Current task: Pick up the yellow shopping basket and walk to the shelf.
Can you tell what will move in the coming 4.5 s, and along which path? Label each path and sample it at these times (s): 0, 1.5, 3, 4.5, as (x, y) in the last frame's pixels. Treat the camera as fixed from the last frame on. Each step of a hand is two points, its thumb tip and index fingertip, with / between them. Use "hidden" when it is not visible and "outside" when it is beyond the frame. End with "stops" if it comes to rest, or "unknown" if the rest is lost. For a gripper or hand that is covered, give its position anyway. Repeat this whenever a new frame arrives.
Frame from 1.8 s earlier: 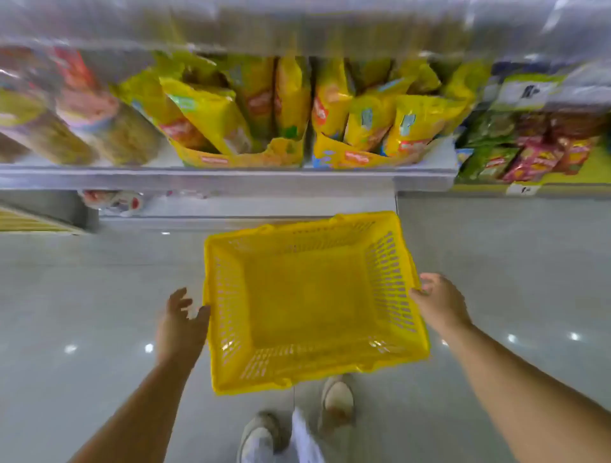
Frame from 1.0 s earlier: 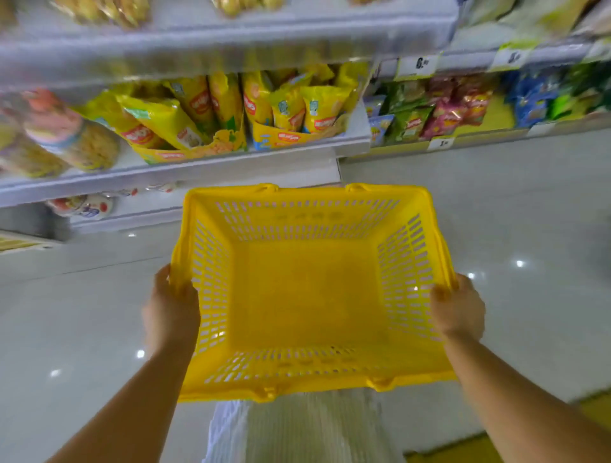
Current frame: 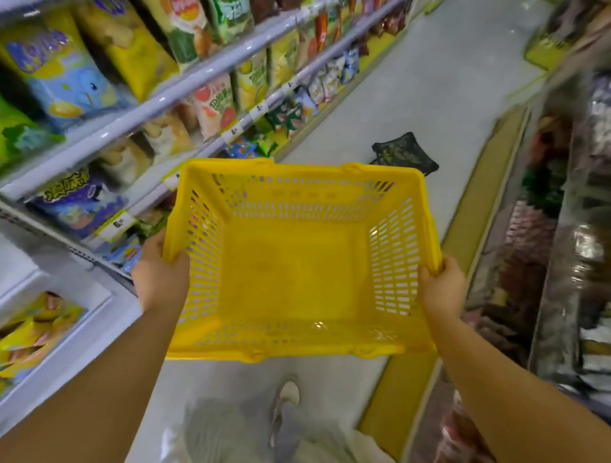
yellow shopping basket: (302, 261) (503, 53) (549, 11) (462, 123)
left hand: (179, 252)/(170, 234) (440, 18)/(433, 10) outside (441, 101)/(441, 98)
right hand: (426, 268)/(432, 268) (585, 81)/(592, 83) (604, 29)/(605, 31) (491, 147)/(500, 148)

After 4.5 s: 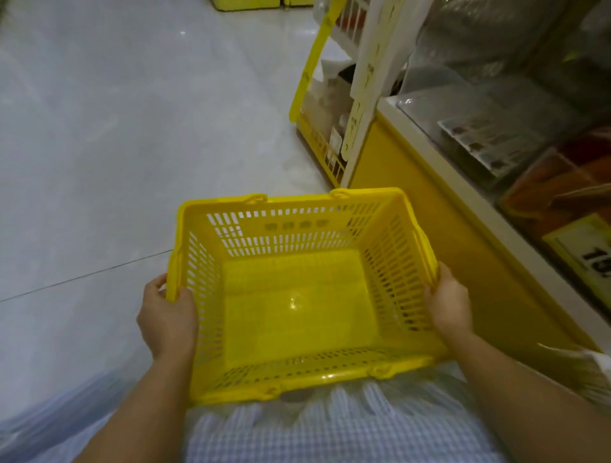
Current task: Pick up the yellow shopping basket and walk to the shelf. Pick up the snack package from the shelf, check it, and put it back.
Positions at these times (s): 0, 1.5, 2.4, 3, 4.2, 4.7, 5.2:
yellow shopping basket: (304, 296) hidden hidden hidden outside stops
white and purple seaweed roll packet: hidden hidden hidden hidden hidden outside (545, 293)

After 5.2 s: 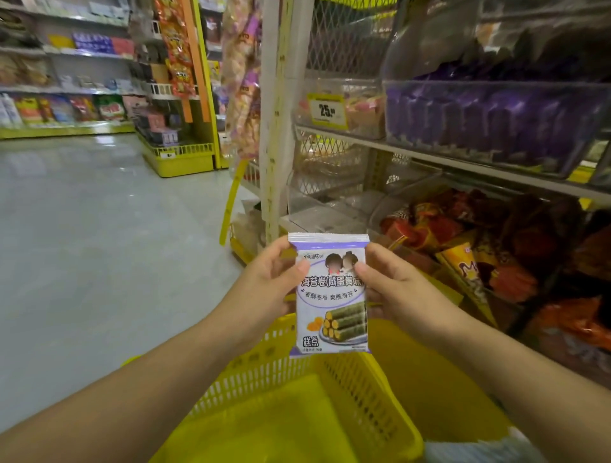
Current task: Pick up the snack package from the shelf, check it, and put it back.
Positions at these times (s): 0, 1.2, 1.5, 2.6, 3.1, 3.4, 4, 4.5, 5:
white and purple seaweed roll packet: (330, 295) (313, 263) (308, 266) (340, 289) (336, 303) (339, 302) (348, 287) (345, 285) (546, 229)
left hand: (308, 259)/(316, 239) (317, 271)/(314, 248) (326, 270)/(322, 241) (333, 274)/(324, 234) (314, 274)/(321, 242) (320, 276)/(324, 242) (338, 307)/(332, 247) (358, 302)/(354, 249) (448, 252)/(484, 198)
right hand: (352, 262)/(336, 251) (334, 300)/(328, 251) (314, 308)/(309, 245) (337, 270)/(326, 247) (333, 276)/(314, 249) (338, 271)/(318, 249) (356, 255)/(331, 248) (346, 282)/(347, 224) (532, 204)/(521, 175)

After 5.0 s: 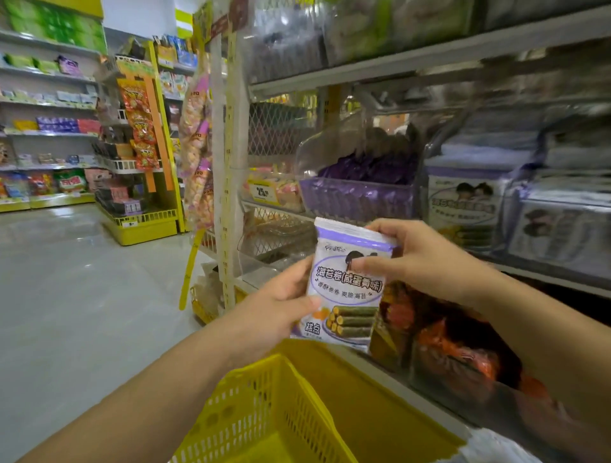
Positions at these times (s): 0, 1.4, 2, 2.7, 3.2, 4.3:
white and purple seaweed roll packet: (344, 284) (540, 104) (540, 108) (542, 98) (493, 153) (465, 206)
white and purple seaweed roll packet: (465, 208) (430, 225) (429, 223) (428, 228) (416, 155) (305, 278)
left hand: (324, 300)/(340, 262) (453, 177)/(452, 162) (441, 176)/(453, 159) (445, 181)/(451, 164) (441, 103)/(457, 80) (277, 269)/(277, 256)
right hand: (348, 269)/(347, 250) (600, 60)/outside (607, 65)/outside (602, 58)/outside (514, 139)/(531, 111) (288, 260)/(283, 243)

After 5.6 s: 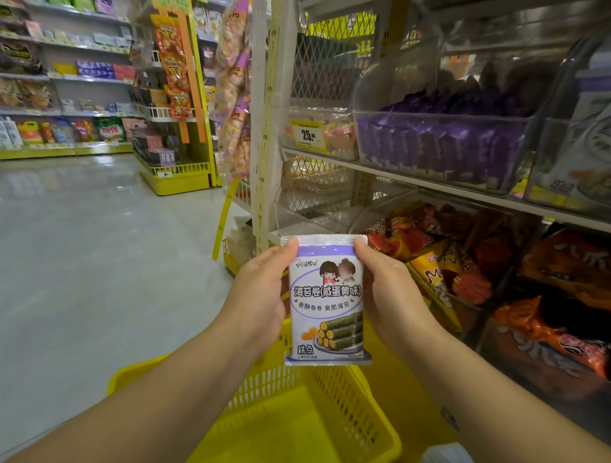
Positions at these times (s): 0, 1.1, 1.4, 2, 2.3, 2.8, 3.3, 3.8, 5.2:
white and purple seaweed roll packet: (327, 300) (351, 254) (317, 245) (337, 285) (334, 291) (320, 289) (316, 287) (316, 297) (323, 284)
left hand: (299, 240)/(313, 247) (317, 285)/(321, 235) (348, 267)/(321, 225) (327, 307)/(331, 264) (320, 267)/(301, 228) (319, 276)/(278, 232) (310, 276)/(276, 231) (305, 294)/(299, 242) (318, 320)/(293, 238)
right hand: (349, 238)/(321, 254) (358, 250)/(338, 258) (334, 256)/(311, 237) (364, 247)/(358, 244) (348, 255)/(343, 250) (335, 265)/(324, 260) (331, 286)/(311, 272) (308, 311)/(296, 277) (323, 290)/(311, 271)

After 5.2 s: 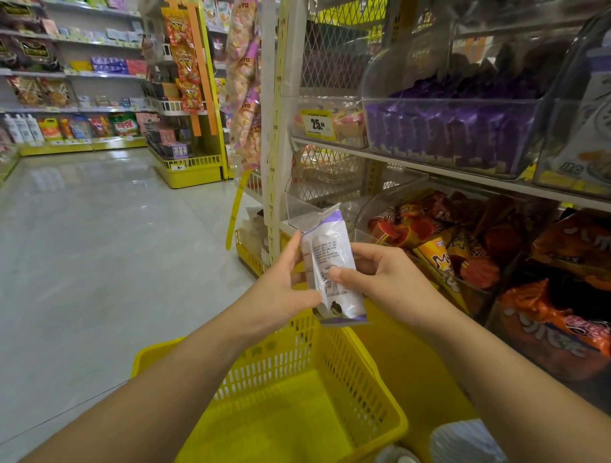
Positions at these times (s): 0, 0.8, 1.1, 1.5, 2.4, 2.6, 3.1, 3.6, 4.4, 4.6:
white and purple seaweed roll packet: (584, 138) (584, 138) hidden hidden hidden hidden outside outside outside outside
white and purple seaweed roll packet: (332, 267) (404, 243) outside outside outside outside outside outside outside outside
left hand: (327, 300)/(303, 224) (401, 266)/(402, 233) (567, 138)/(584, 77) outside outside outside outside outside outside outside
right hand: (332, 272)/(321, 254) (427, 234)/(427, 182) outside outside outside outside outside outside outside outside

